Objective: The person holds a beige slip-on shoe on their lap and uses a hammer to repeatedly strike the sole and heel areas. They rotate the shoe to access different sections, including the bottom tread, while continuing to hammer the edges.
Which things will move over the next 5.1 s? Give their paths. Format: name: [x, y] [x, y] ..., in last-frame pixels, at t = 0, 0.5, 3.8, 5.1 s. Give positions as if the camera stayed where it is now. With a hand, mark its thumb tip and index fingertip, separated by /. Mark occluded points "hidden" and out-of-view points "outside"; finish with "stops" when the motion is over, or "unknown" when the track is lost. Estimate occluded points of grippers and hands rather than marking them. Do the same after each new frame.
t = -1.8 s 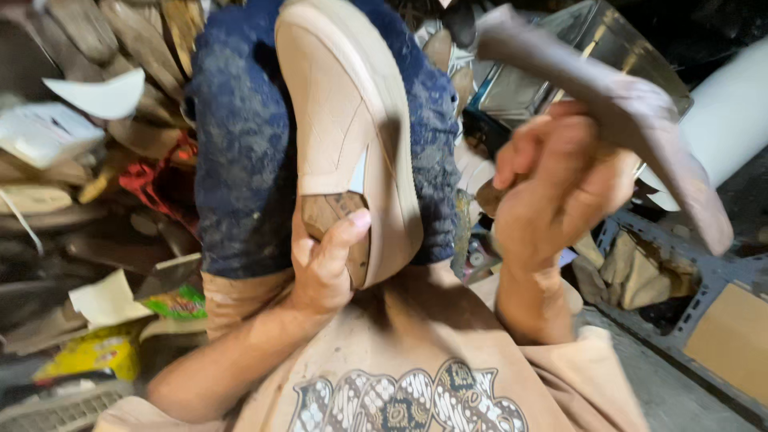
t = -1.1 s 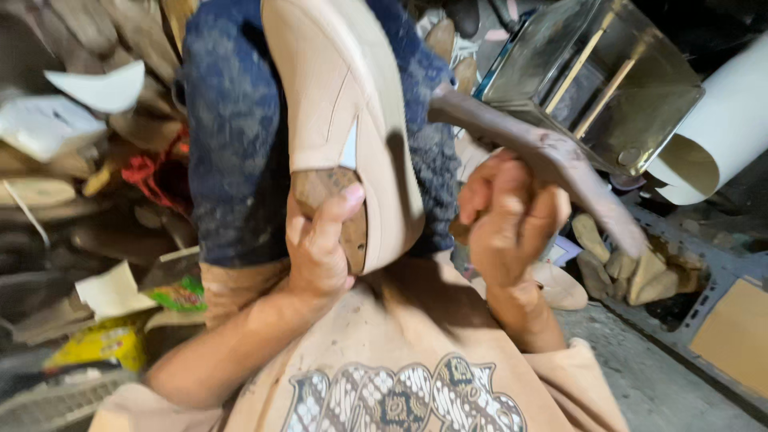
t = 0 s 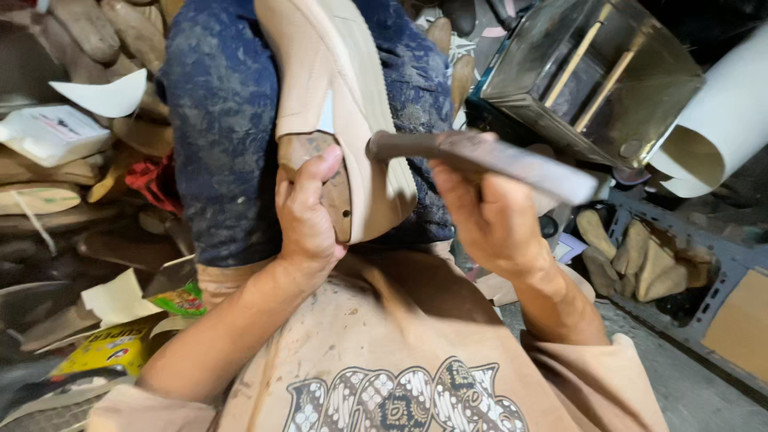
beige slip-on shoe on a wooden last: [338, 106] [328, 119] [393, 154] [354, 176]
cobbler's hammer with wooden handle: [486, 158] [501, 177] [546, 226] [474, 89]
left hand: [334, 157]/[316, 145] [282, 168]/[310, 109] [393, 210]/[417, 120] [332, 107]/[326, 67]
right hand: [440, 164]/[437, 179] [470, 199]/[469, 247] [521, 228]/[502, 238] [519, 80]/[504, 99]

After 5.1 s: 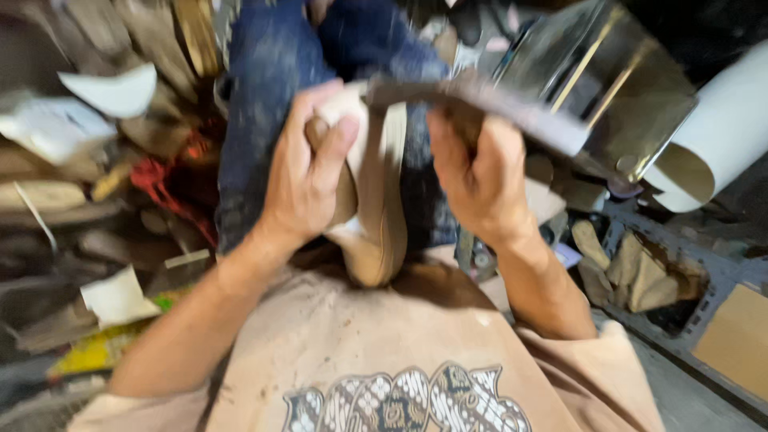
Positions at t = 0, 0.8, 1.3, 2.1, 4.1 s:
beige slip-on shoe on a wooden last: [366, 186] [346, 166] [345, 161] [340, 119] [353, 114]
cobbler's hammer with wooden handle: [480, 106] [542, 165] [548, 190] [563, 129] [461, 276]
left hand: [349, 121]/[342, 81] [361, 221]/[352, 177] [353, 226]/[354, 212] [358, 174]/[337, 130] [350, 125]/[335, 106]
right hand: [522, 98]/[510, 117] [444, 184]/[436, 196] [465, 218]/[443, 219] [560, 147]/[542, 143] [429, 225]/[484, 251]

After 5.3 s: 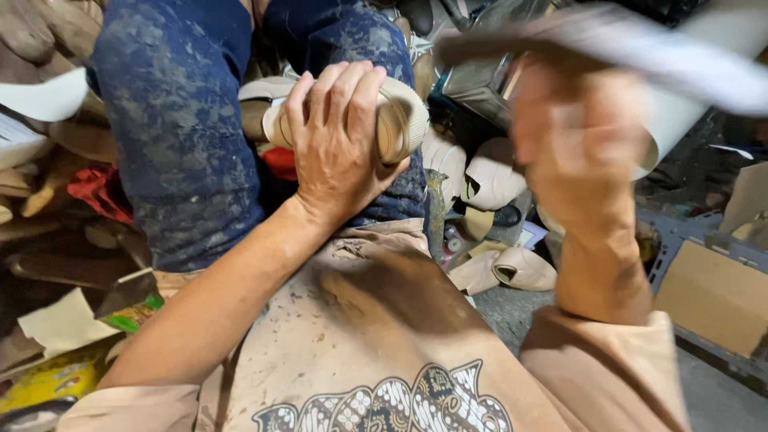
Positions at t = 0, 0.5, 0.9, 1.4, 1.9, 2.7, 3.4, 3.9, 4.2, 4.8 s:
beige slip-on shoe on a wooden last: [378, 120] [377, 81] [384, 54] [329, 158] [338, 140] [321, 204] [291, 115] [317, 97] [336, 115] [320, 118]
cobbler's hammer with wooden handle: [600, 48] [601, 101] [451, 164] [484, 108] outside [534, 123] [540, 155] [655, 278] [612, 192] [488, 162]
left hand: [411, 151]/[378, 73] [417, 126]/[375, 28] [423, 114]/[378, 7] [349, 183]/[285, 84] [364, 185]/[290, 88] [249, 202]/[234, 129] [221, 117]/[177, 72] [230, 100]/[211, 64] [255, 113]/[240, 85] [239, 116]/[228, 86]
right hand: [527, 88]/[504, 86] [540, 132]/[551, 106] [481, 147]/[505, 140] [462, 124]/[456, 109] [628, 102]/[554, 53] [507, 148]/[508, 137] [512, 175]/[504, 155] [716, 361]/[649, 304] [589, 246]/[566, 197] [462, 211]/[432, 166]

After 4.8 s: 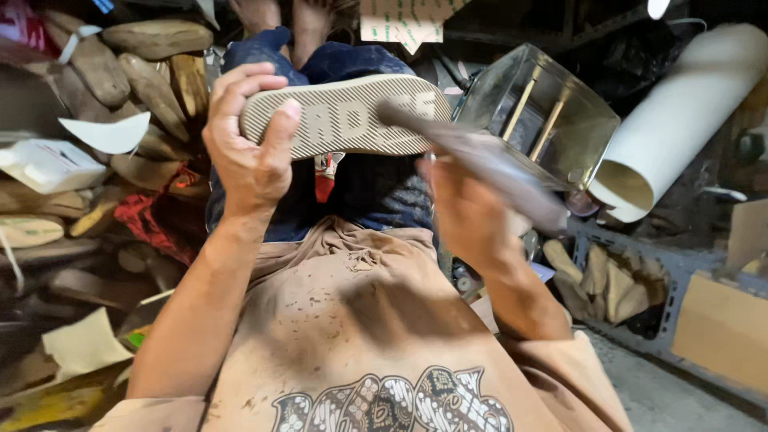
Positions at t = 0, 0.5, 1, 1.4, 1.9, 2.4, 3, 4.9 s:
beige slip-on shoe on a wooden last: [346, 115] [328, 128] [318, 139] [297, 136] [297, 138] [295, 149] [311, 143] [308, 131]
cobbler's hammer with wooden handle: [478, 156] [621, 92] [595, 110] [478, 76] [547, 54] [397, 127] [437, 137] [407, 106]
left hand: [287, 108]/[280, 89] [225, 121]/[276, 99] [195, 141]/[270, 99] [168, 147]/[255, 109] [189, 151]/[257, 118] [182, 153]/[240, 125] [246, 146]/[245, 126] [197, 126]/[262, 99]
right hand: [458, 196]/[433, 162] [590, 206]/[519, 184] [541, 215]/[481, 206] [436, 169]/[417, 164] [513, 218]/[462, 210] [379, 168]/[385, 154] [425, 173]/[429, 164] [399, 153]/[415, 148]

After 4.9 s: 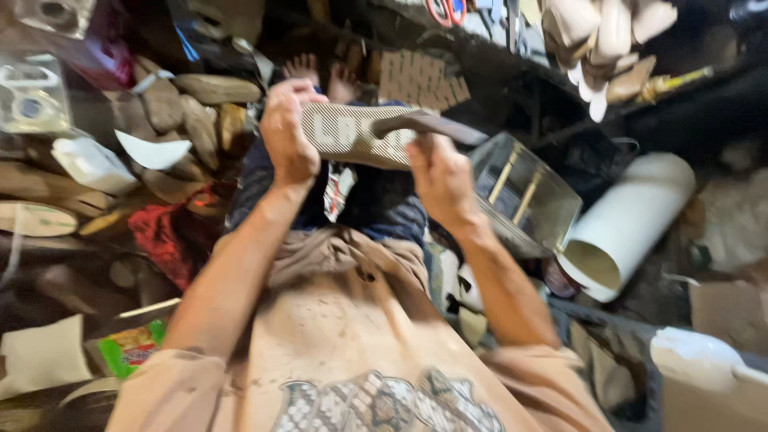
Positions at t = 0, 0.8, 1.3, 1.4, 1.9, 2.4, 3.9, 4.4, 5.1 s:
beige slip-on shoe on a wooden last: [358, 134] [343, 151] [369, 202] [372, 230] [353, 132] [362, 133] [360, 140] stops
cobbler's hammer with wooden handle: [430, 126] [417, 134] [575, 203] [604, 251] [472, 220] [453, 202] [453, 190] [455, 167] [448, 168]
left hand: [288, 113]/[328, 112] [279, 128]/[321, 123] [342, 225]/[343, 164] [340, 267]/[362, 199] [357, 133]/[336, 146] [355, 120]/[345, 127] [359, 139]/[350, 141] [359, 147]/[351, 144] [363, 155]/[356, 148]
right hand: [421, 158]/[431, 161] [390, 154]/[390, 178] [573, 239]/[537, 195] [650, 275]/[591, 213] [444, 221]/[442, 198] [429, 202]/[433, 188] [421, 192]/[420, 182] [415, 180]/[408, 175] [412, 182]/[405, 179]

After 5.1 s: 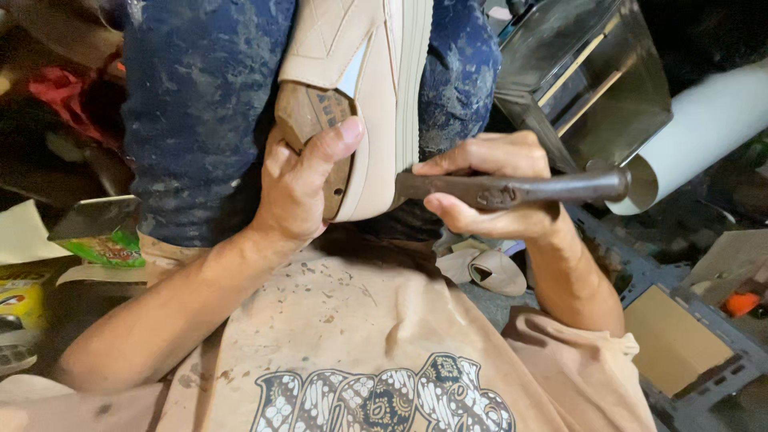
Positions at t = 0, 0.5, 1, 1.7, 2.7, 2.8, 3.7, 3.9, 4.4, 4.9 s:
beige slip-on shoe on a wooden last: [360, 90] [369, 109] [373, 107] [375, 101] [362, 155] [362, 150] [364, 137] [367, 133] [361, 147] [367, 132]
cobbler's hammer with wooden handle: [504, 190] [484, 235] [495, 213] [490, 209] [463, 255] [454, 252] [469, 233] [489, 203] [486, 226] [508, 200]
left hand: [354, 136]/[345, 94] [362, 144]/[349, 93] [364, 145]/[361, 97] [371, 145]/[360, 106] [375, 151]/[349, 54] [375, 148]/[350, 57] [381, 147]/[347, 80] [387, 147]/[346, 96] [393, 142]/[352, 70] [400, 144]/[349, 85]
right hand: [434, 207]/[425, 180] [429, 231]/[434, 191] [433, 215]/[436, 176] [426, 201]/[433, 156] [416, 248]/[428, 211] [407, 244]/[424, 207] [418, 221]/[428, 185] [423, 200]/[423, 176] [436, 216]/[450, 174] [429, 192]/[431, 166]

